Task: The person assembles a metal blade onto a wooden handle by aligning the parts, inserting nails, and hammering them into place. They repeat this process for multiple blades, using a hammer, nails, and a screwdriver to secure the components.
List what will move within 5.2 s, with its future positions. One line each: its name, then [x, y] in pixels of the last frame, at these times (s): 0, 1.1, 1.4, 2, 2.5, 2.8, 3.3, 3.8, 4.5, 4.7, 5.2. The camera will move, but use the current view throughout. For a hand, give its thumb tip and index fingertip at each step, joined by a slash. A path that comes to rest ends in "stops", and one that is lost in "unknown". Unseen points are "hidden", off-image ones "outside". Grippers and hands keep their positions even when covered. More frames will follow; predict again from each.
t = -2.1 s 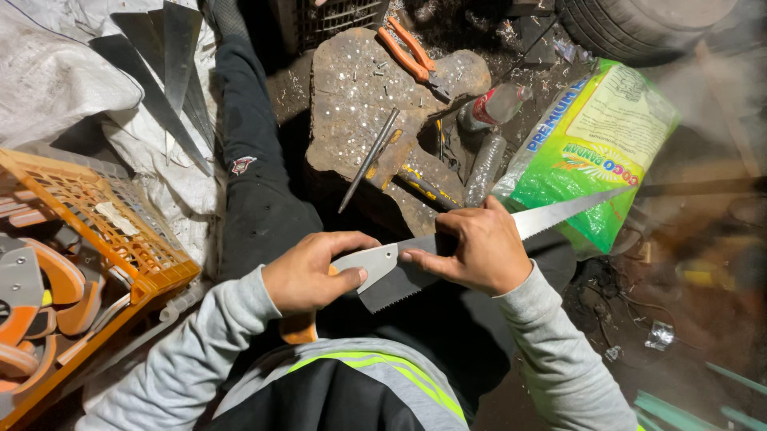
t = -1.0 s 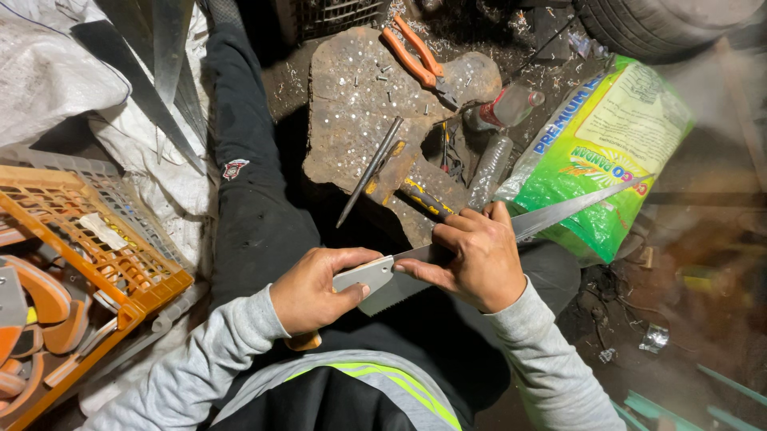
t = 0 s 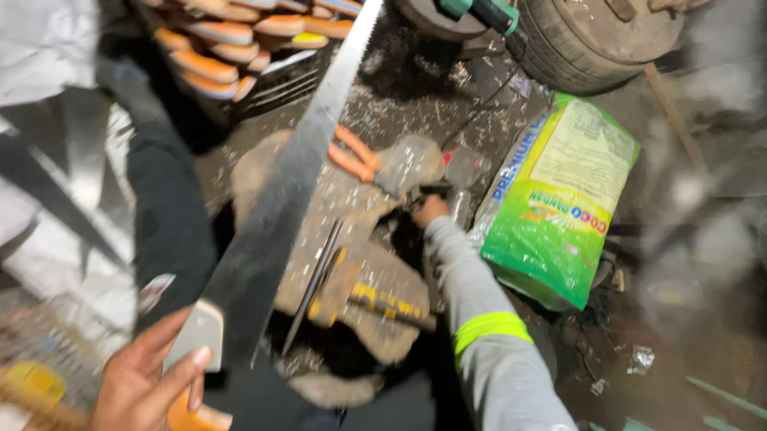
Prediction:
serrated steel saw blade: [294, 180] [350, 161] [374, 204] [375, 286] [400, 266] [382, 262] [391, 278] [393, 272] [439, 349] [439, 330] [433, 313]
orange and grey saw handle: [186, 363] [259, 307] [273, 346] [270, 394] [273, 402] [276, 403] [283, 401] [278, 400] [243, 329] [226, 190] [256, 154]
yellow pencil: hidden [489, 187] [467, 296] outside outside outside outside outside [487, 390] [489, 368] [489, 368]
left hand: [200, 360]/[203, 317] [278, 305]/[273, 259] [295, 336]/[296, 282] [298, 388]/[312, 332] [304, 400]/[319, 337] [305, 397]/[313, 335] [317, 389]/[316, 343] [302, 390]/[319, 339] [260, 314]/[279, 290] [243, 178]/[247, 159] [255, 161]/[250, 135]
right hand: [412, 203]/[415, 204] [470, 202]/[478, 200] [421, 295]/[423, 284] [312, 408]/[310, 402] [334, 407]/[313, 402] outside/[324, 418] outside outside [442, 338]/[466, 334] [454, 323]/[479, 325] [456, 316]/[465, 318]

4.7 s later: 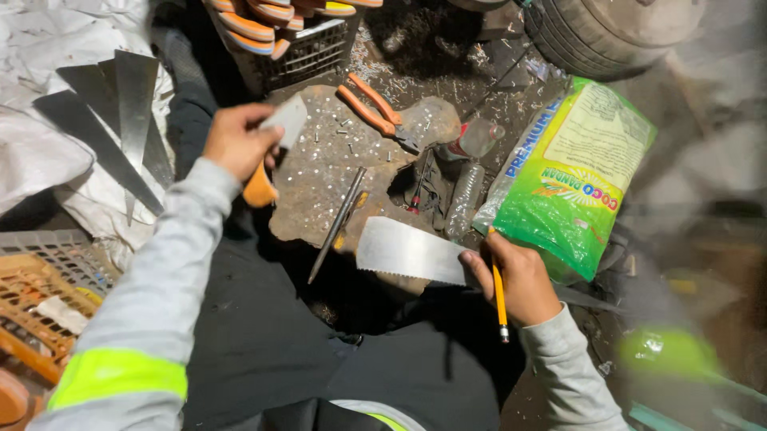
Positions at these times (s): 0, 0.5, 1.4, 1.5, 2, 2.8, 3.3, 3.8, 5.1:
serrated steel saw blade: [453, 263] [448, 245] [278, 240] [277, 236] [285, 237] [291, 245] stops
orange and grey saw handle: [266, 141] [293, 109] [295, 120] stops
yellow pencil: [499, 291] [500, 287] [437, 98] [433, 100] [437, 124] stops
steel punch rod: [337, 224] [337, 224] [337, 224] [337, 224] [337, 224] [299, 136] [297, 149] [301, 140] [330, 153]
yellow-handled hammer: [351, 233] [351, 233] [351, 233] [351, 233] [351, 233] [432, 257] [423, 258] [451, 228] [433, 229]
left hand: [281, 130]/[284, 116] [292, 116]/[289, 91] [292, 259]/[265, 206] [290, 260]/[266, 211] [294, 245]/[278, 206] [262, 90]/[255, 91] [275, 77]/[281, 135] [265, 80]/[270, 136] [341, 127]/[333, 165]
right hand: [467, 257]/[490, 260] [469, 247]/[477, 252] [445, 123]/[453, 113] [441, 119]/[451, 109] [442, 137]/[454, 130] [412, 260]/[422, 252] [402, 268]/[414, 265] [418, 245]/[426, 247] [407, 236]/[422, 239]

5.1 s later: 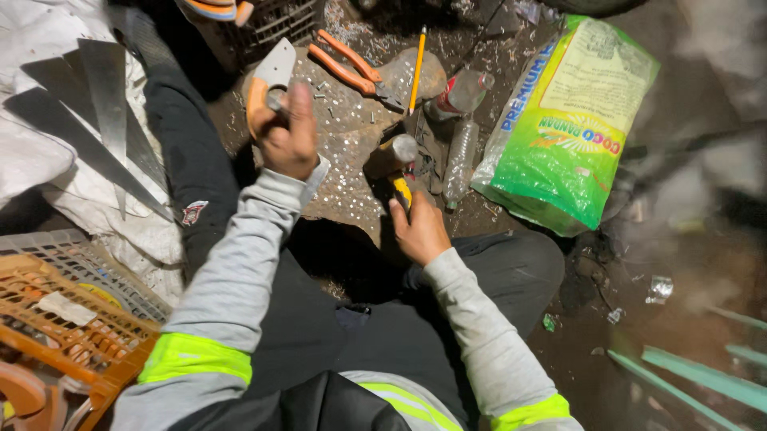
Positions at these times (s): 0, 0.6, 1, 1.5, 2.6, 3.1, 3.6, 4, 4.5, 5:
serrated steel saw blade: [312, 186] [312, 186] [312, 186] [312, 186] [312, 186] [312, 186] [287, 214] [279, 215] [290, 209] [281, 205]
steel punch rod: [285, 117] [329, 145] [342, 126] [271, 107] [337, 149] [231, 142] [249, 255] [249, 247] [238, 250] [237, 154]
yellow-handled hammer: [400, 187] [390, 140] outside [521, 222] [460, 120] [467, 259] [407, 241] [391, 161] [419, 200] [413, 225]
left hand: [303, 92]/[302, 134] [351, 124]/[352, 125] [354, 105]/[348, 123] [290, 78]/[297, 105] [353, 143]/[349, 145] [246, 130]/[250, 153] [274, 251]/[299, 200] [293, 227]/[306, 193] [274, 236]/[287, 201] [260, 144]/[254, 164]
right hand: [393, 201]/[409, 203] [385, 177]/[411, 176] [408, 167]/[428, 163] [514, 253]/[509, 263] [386, 199]/[406, 194] [461, 275]/[471, 292] [404, 255]/[420, 265] [378, 180]/[388, 172] [416, 213]/[419, 232] [410, 235]/[414, 254]

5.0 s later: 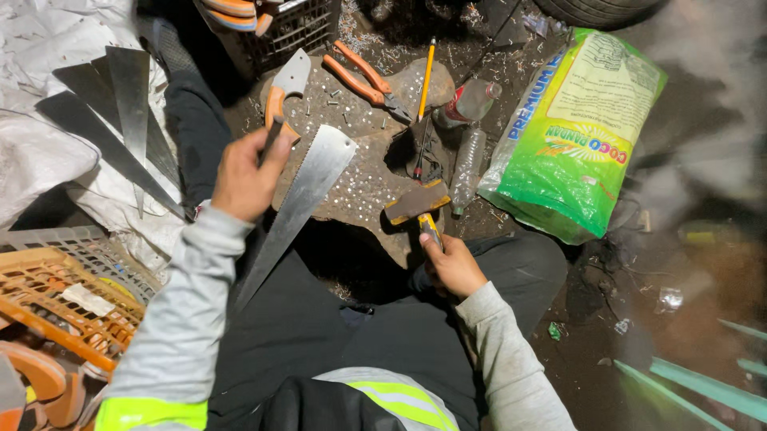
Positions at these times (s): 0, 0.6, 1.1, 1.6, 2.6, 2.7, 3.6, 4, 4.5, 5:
steel punch rod: [264, 150] [275, 112] [279, 109] [287, 108] [371, 148] [373, 148] [323, 117] [369, 156] [291, 115] [281, 239]
yellow-handled hammer: [427, 225] [429, 225] [430, 223] [430, 221] [662, 62] outside [453, 259] outside [513, 239] [433, 265]
left hand: [286, 141]/[279, 160] [249, 55]/[258, 112] [261, 54]/[266, 108] [275, 55]/[286, 110] [383, 129]/[375, 149] [384, 126]/[376, 147] [342, 97]/[328, 117] [383, 136]/[375, 156] [297, 96]/[308, 137] [279, 253]/[278, 230]
right hand: [423, 235]/[427, 254] [427, 232]/[428, 250] [426, 231]/[427, 249] [427, 232]/[429, 251] [514, 196]/[529, 175] [457, 211]/[474, 202] [444, 283]/[454, 297] [474, 214]/[494, 196] [499, 269]/[505, 286] [432, 289]/[437, 304]

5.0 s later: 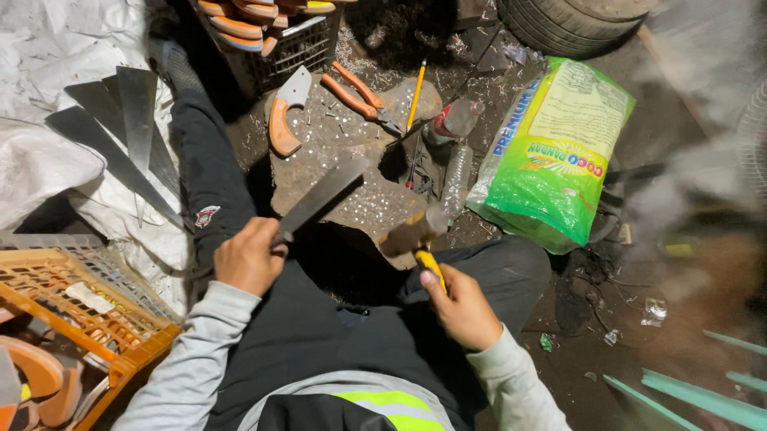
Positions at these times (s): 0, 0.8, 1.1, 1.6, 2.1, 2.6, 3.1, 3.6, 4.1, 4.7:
serrated steel saw blade: [294, 219] [300, 228] [299, 216] [300, 229] [435, 198] [553, 182] [416, 251] [421, 265] [454, 267] [481, 276]
orange and grey saw handle: [283, 105] [283, 105] [283, 105] [283, 105] [283, 105] [239, 108] [276, 231] [274, 253] [309, 309] [320, 327]
steel punch rod: [278, 239] [248, 270] [282, 248] [251, 248] [333, 180] [298, 234] hidden hidden hidden hidden
yellow-handled hammer: [424, 257] [364, 173] [402, 193] [379, 211] [386, 211] stops
left hand: [278, 248]/[278, 226] [287, 239]/[311, 203] [286, 251]/[294, 211] [287, 253]/[293, 254] [335, 180]/[328, 148] [242, 114]/[224, 97] [294, 228]/[304, 187] [299, 251]/[308, 204] [324, 305]/[349, 261] [334, 319]/[362, 271]
right hand: [424, 275]/[429, 291] [365, 187]/[379, 190] [404, 208]/[424, 208] [363, 224]/[370, 206] [455, 203]/[455, 195] [613, 146]/[595, 147] [365, 243]/[398, 235] [373, 254]/[406, 247] [381, 279]/[425, 269] [392, 287]/[444, 280]

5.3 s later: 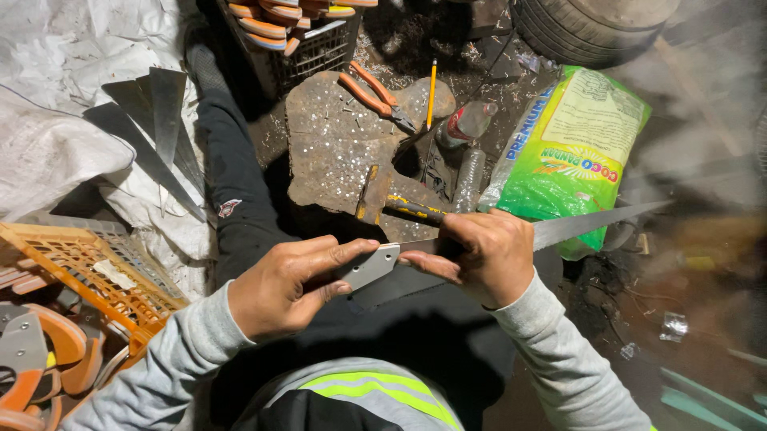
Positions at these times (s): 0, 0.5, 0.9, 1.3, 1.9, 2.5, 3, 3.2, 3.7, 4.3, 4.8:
serrated steel saw blade: [503, 242] [488, 240] [481, 235] [480, 232] [414, 169] [319, 125] [366, 100] [374, 101] [403, 111] [280, 102] [302, 98]
orange and grey saw handle: [336, 278] [331, 279] [330, 278] [332, 280] [305, 277] [283, 234] [323, 209] [324, 212] [344, 229] [276, 209] [286, 208]
small metal nail: hidden hidden hidden hidden hidden hidden [344, 167] [336, 175] [304, 175] [269, 175] [285, 172]
left hand: [345, 290]/[373, 241] [340, 288]/[365, 240] [337, 290]/[361, 240] [338, 289]/[361, 238] [326, 265]/[340, 257] [288, 218]/[298, 208] [336, 196]/[338, 181] [338, 202]/[344, 183] [350, 225]/[362, 196] [279, 188]/[285, 182] [295, 188]/[299, 182]
right hand: [404, 257]/[455, 251] [393, 256]/[440, 244] [389, 253]/[437, 243] [389, 255]/[437, 243] [448, 130]/[458, 131] [386, 138]/[392, 135] [354, 173]/[356, 159] [341, 183]/[344, 167] [369, 216]/[361, 195] [360, 126]/[353, 112] [339, 132]/[342, 123]

